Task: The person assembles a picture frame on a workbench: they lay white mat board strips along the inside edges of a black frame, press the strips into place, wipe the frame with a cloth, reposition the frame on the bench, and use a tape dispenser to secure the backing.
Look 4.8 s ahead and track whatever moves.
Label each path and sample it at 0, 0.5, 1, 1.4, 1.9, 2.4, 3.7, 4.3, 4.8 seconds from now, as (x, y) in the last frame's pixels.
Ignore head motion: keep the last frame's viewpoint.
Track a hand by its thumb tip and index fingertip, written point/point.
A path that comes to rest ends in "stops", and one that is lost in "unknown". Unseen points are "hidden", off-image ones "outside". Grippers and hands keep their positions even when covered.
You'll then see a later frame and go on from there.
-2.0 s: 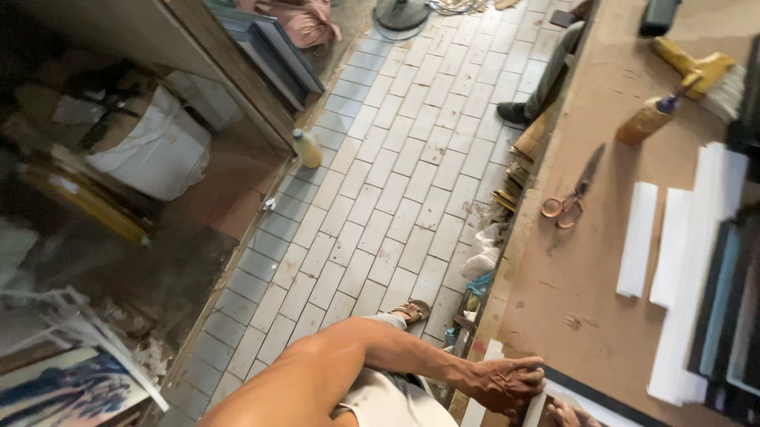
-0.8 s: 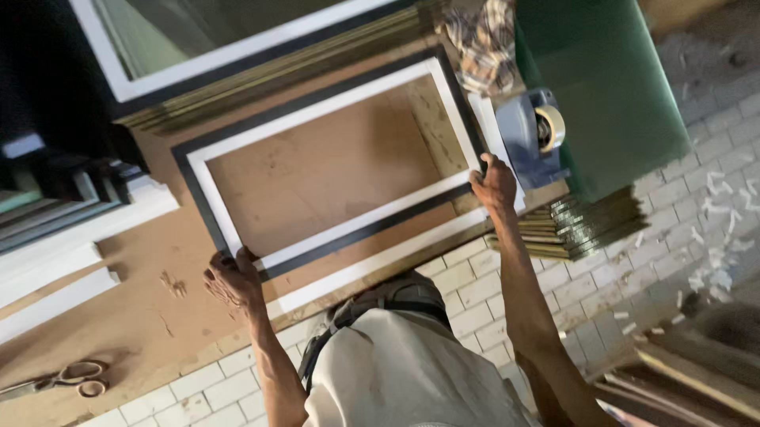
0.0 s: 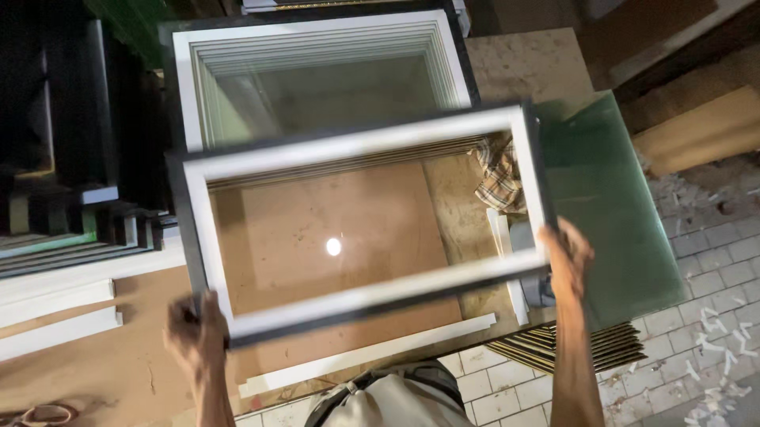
black frame with white mat border: (362, 223) (326, 95) (333, 102) (332, 105) (331, 104) (303, 79) stops
plain black picture frame: hidden hidden hidden hidden hidden hidden (619, 381) outside (334, 314)
left hand: (211, 295)/(204, 305) (178, 129)/(163, 136) (223, 181)/(170, 153) (222, 182)/(179, 164) (219, 191)/(182, 179) (297, 245)/(275, 233) outside/(485, 414) outside outside/(340, 396)
right hand: (542, 232)/(549, 225) (477, 99)/(482, 98) (480, 150)/(484, 124) (480, 148)/(485, 122) (478, 148)/(486, 122) (463, 284)/(465, 268) (584, 375)/(582, 369) outside (333, 386)/(325, 345)

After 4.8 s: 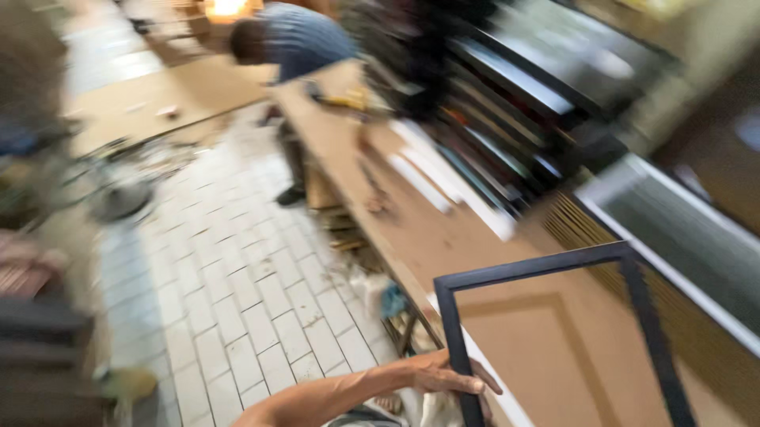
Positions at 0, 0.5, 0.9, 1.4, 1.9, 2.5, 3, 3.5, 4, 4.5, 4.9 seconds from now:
plain black picture frame: (564, 356) (501, 303) (579, 401) (579, 362) (561, 352) (570, 354) (580, 353) stops
clear glass pane: hidden hidden hidden hidden hidden outside outside outside outside outside (667, 418)
left hand: (479, 392)/(493, 394) (469, 330)/(477, 326) (494, 348)/(503, 356) (455, 333)/(454, 334) (459, 339)/(466, 332) (504, 385)/(514, 374) (538, 414)/(545, 407) outside/(630, 422) unknown
right hand: (502, 382)/(542, 356) (501, 348)/(513, 329) outside outside outside outside outside outside outside outside outside

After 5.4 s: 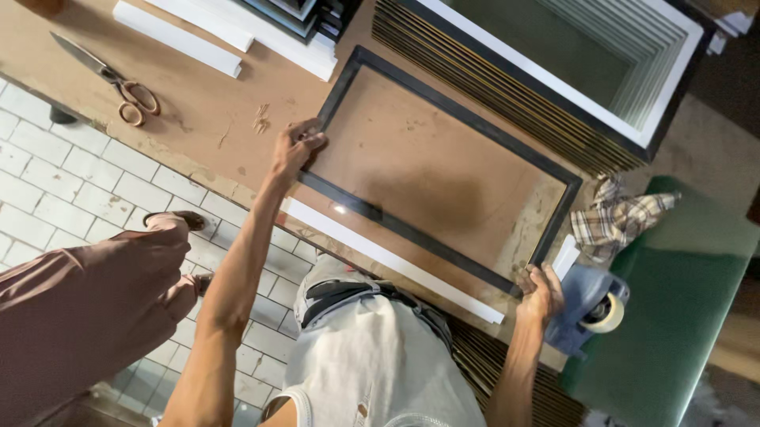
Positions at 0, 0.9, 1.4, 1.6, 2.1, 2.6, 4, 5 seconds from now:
clear glass pane: (430, 178) (442, 169) (429, 173) stops
plaid cloth: (615, 219) (615, 219) (615, 219) (615, 219) (615, 219) (615, 219) (604, 206) (468, 152)
left hand: (325, 132)/(320, 115) (352, 155)/(332, 113) (350, 158)/(325, 125) (347, 159)/(323, 126) (351, 161)/(324, 127) (319, 157)/(305, 133) (321, 136)/(315, 125) (320, 146)/(318, 136)
right hand: (535, 270)/(548, 259) (531, 256)/(542, 244) (517, 265)/(543, 249) (510, 285)/(540, 259) (512, 291)/(537, 269) (519, 289)/(542, 271) (570, 224)/(582, 219) (443, 164)/(472, 138)

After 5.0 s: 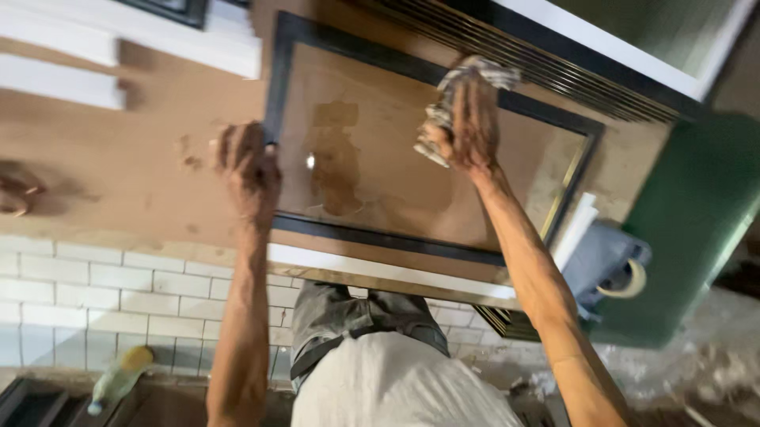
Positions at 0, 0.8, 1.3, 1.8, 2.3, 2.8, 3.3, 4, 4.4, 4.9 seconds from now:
plain black picture frame: (422, 148) (430, 172) (445, 172) (432, 171) (437, 180) (447, 172) (447, 164) (434, 189) (437, 218) (437, 218)
plaid cloth: (457, 104) (391, 198) (548, 180) (276, 116) (550, 192) (517, 179) (465, 137) (466, 198) hidden hidden
left hand: (269, 149)/(262, 133) (243, 145)/(227, 118) (244, 146)/(229, 125) (245, 150)/(241, 123) (258, 137)/(239, 113) (248, 146)/(231, 123) (255, 149)/(241, 125) (255, 134)/(245, 109) (297, 205)/(293, 194) (341, 274)/(346, 260)
right hand: (428, 127)/(459, 79) (348, 251)/(375, 213) (494, 201)/(530, 173) (263, 186)/(271, 124) (491, 204)/(536, 180) (460, 210)/(498, 182) (439, 176)/(452, 126) (443, 220)/(456, 192) unknown

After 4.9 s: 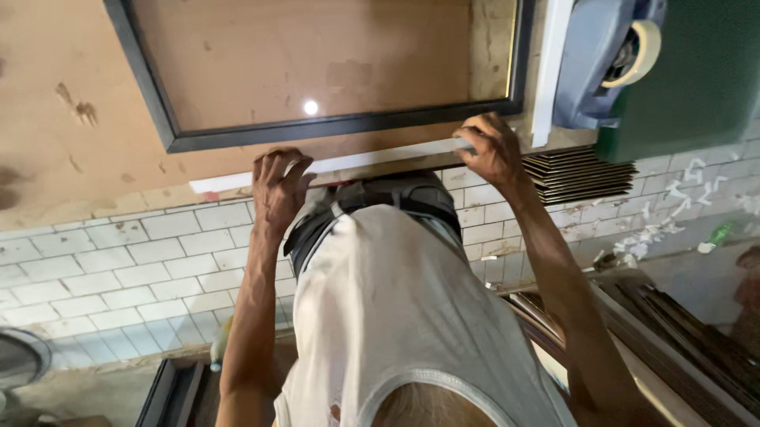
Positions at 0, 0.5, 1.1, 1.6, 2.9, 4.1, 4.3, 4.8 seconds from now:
long white mat strip: (350, 163) (346, 163) (368, 152) (355, 99) (339, 107) stops
long white mat strip: hidden hidden hidden hidden (354, 159) (329, 173) (277, 147) outside
left hand: (313, 177)/(310, 160) (311, 175)/(313, 164) (315, 165)/(319, 155) (259, 107)/(244, 96) (298, 178)/(289, 162) (303, 179)/(310, 171) (291, 151)/(294, 136) (295, 35)/(289, 5)
right hand: (459, 150)/(459, 135) (459, 147)/(462, 140) (428, 142)/(423, 134) (416, 87)/(408, 72) (487, 149)/(485, 135) (397, 167)/(393, 146) (352, 154)/(348, 136) outside

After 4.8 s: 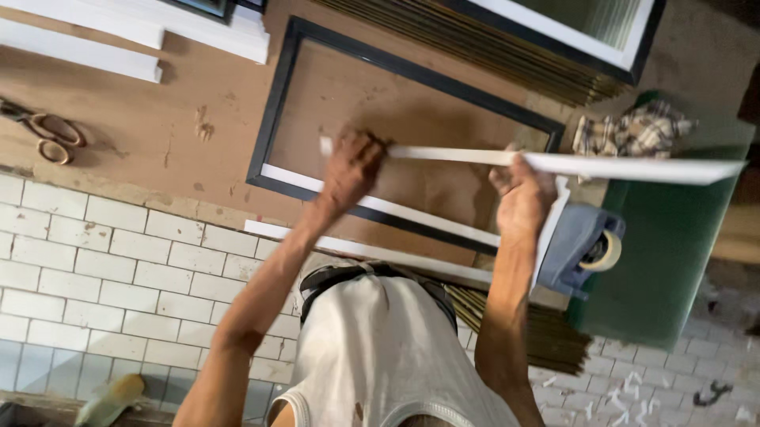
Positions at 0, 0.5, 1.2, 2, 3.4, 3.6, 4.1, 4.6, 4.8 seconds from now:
long white mat strip: (522, 160) (434, 104) (428, 84) (429, 85) (459, 115) stops
short white mat strip: hidden hidden hidden hidden (533, 238) (532, 236) (529, 236) (538, 242) (550, 248)
left hand: (383, 157)/(391, 140) (354, 100)/(340, 64) (350, 79)/(313, 51) (348, 80)/(313, 50) (406, 180)/(406, 151) (447, 226)/(456, 203) (494, 289)/(506, 277) (516, 282)/(519, 273) (530, 282)/(539, 278)
right hand: (522, 155)/(527, 151) (449, 120)/(454, 115) (499, 166)/(518, 150) (520, 197)/(545, 183) (509, 293)/(525, 291) (510, 292)/(526, 292) (515, 290)/(527, 290) (517, 304)/(520, 298) (516, 310)/(516, 304)

